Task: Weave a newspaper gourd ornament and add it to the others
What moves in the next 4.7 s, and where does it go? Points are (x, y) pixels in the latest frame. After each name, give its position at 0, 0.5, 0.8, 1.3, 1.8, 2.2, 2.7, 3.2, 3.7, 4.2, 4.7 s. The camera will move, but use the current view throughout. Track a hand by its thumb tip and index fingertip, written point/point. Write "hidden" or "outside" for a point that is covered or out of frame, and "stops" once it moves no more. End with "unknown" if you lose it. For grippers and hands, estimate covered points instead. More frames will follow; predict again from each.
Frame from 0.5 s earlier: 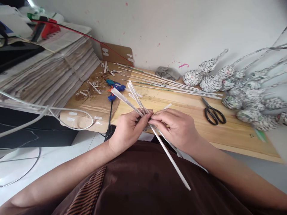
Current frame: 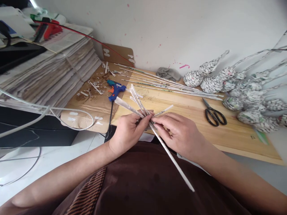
left hand: (151, 117)/(154, 114) (153, 118)/(157, 115) (153, 117)/(157, 113) (153, 118)/(157, 115) (153, 118)/(157, 116) (154, 118)/(158, 118) (153, 114)/(155, 113) (153, 114)/(154, 115) (156, 115)/(157, 117) (155, 114)/(157, 116) (155, 114)/(156, 120)
right hand: (156, 125)/(150, 122) (156, 129)/(152, 129) (161, 124)/(156, 125) (160, 123)/(155, 121) (158, 123)/(152, 123) (158, 122)/(157, 127) (162, 128)/(158, 129) (155, 137)/(157, 131) (157, 119)/(161, 127) (171, 104)/(171, 110) (163, 118)/(151, 120)

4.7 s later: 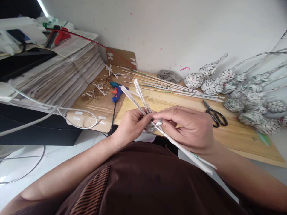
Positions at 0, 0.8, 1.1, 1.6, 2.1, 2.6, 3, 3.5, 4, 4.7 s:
right hand: (163, 117)/(151, 119) (159, 121)/(154, 121) (156, 123)/(150, 117) (165, 115)/(165, 114) (158, 119)/(154, 117) (173, 102)/(169, 101) (168, 110)/(165, 96) (163, 110)/(161, 95) (164, 111)/(159, 108) (166, 117)/(161, 118)

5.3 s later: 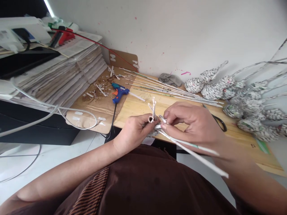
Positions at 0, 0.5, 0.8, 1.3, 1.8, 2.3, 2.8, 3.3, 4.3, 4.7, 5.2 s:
partly woven newspaper gourd with loose paper spokes: (155, 130) (152, 128) (152, 128) (152, 128) (151, 129) (152, 129) (153, 129) (152, 128) (150, 128) stops
left hand: (158, 122)/(160, 125) (155, 120)/(159, 120) (156, 120)/(160, 120) (154, 119)/(160, 120) (156, 118)/(158, 123) (156, 119)/(159, 123) (157, 120)/(160, 124) (155, 118)/(158, 122) (154, 116)/(157, 119) (154, 117)/(158, 115) (156, 118)/(159, 116)
right hand: (165, 127)/(168, 130) (162, 124)/(157, 115) (165, 126)/(159, 123) (163, 127)/(154, 119) (159, 131)/(152, 132) (158, 128)/(157, 132) (153, 128)/(158, 136) (157, 125)/(156, 129) (154, 136)/(153, 130) (149, 134)/(148, 127) (149, 125)/(147, 125)

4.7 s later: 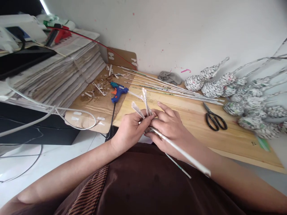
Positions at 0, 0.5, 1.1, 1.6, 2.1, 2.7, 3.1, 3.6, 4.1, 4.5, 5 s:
partly woven newspaper gourd with loose paper spokes: (149, 127) (150, 125) (151, 123) (152, 121) (153, 122) (153, 125) stops
left hand: (154, 116)/(158, 114) (156, 118)/(159, 115) (157, 130)/(159, 118) (157, 127)/(162, 123) (154, 127)/(164, 124) (154, 118)/(163, 122) (153, 117)/(159, 119) (155, 118)/(160, 121) (156, 119)/(161, 122) (156, 121)/(163, 120) (154, 121)/(160, 118)
right hand: (149, 133)/(148, 127) (149, 125)/(147, 124) (164, 124)/(154, 124) (157, 115)/(153, 118) (158, 118)/(156, 119) (160, 119)/(153, 118) (167, 121)/(160, 124) (160, 119)/(159, 111) (160, 111)/(158, 105) (158, 116)/(159, 110) (163, 125)/(158, 128)

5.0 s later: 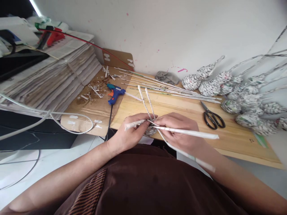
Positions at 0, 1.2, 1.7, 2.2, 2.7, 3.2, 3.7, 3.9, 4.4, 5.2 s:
left hand: (152, 122)/(158, 119) (152, 122)/(159, 118) (152, 121)/(158, 118) (153, 122)/(161, 120) (152, 124)/(159, 117) (153, 123)/(158, 119) (152, 124)/(153, 118) (149, 123)/(153, 119) (147, 122)/(153, 119) (146, 123)/(152, 121)
right hand: (160, 126)/(156, 129) (156, 123)/(156, 128) (157, 126)/(155, 129) (156, 126)/(152, 126) (158, 125)/(156, 130) (157, 128)/(156, 133) (158, 129)/(152, 127) (157, 132)/(152, 126) (158, 124)/(160, 119) (156, 132)/(152, 134)

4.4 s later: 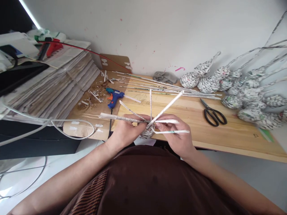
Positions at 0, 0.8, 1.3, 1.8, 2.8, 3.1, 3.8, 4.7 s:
partly woven newspaper gourd with loose paper spokes: (148, 130) (146, 128) (142, 127) (141, 124) (142, 122) (141, 122) (141, 124) (142, 125)
left hand: (146, 123)/(152, 120) (145, 125)/(150, 122) (150, 127)/(148, 122) (149, 124)/(144, 120) (147, 126)/(141, 117) (146, 126)/(141, 121) (141, 125)/(143, 121) (141, 120)/(143, 116)
right hand: (157, 125)/(159, 120) (156, 133)/(152, 135) (155, 129)/(150, 131) (155, 127)/(151, 128) (154, 121)/(150, 117) (146, 122)/(145, 122) (147, 119)/(148, 119) (149, 121)/(146, 123)

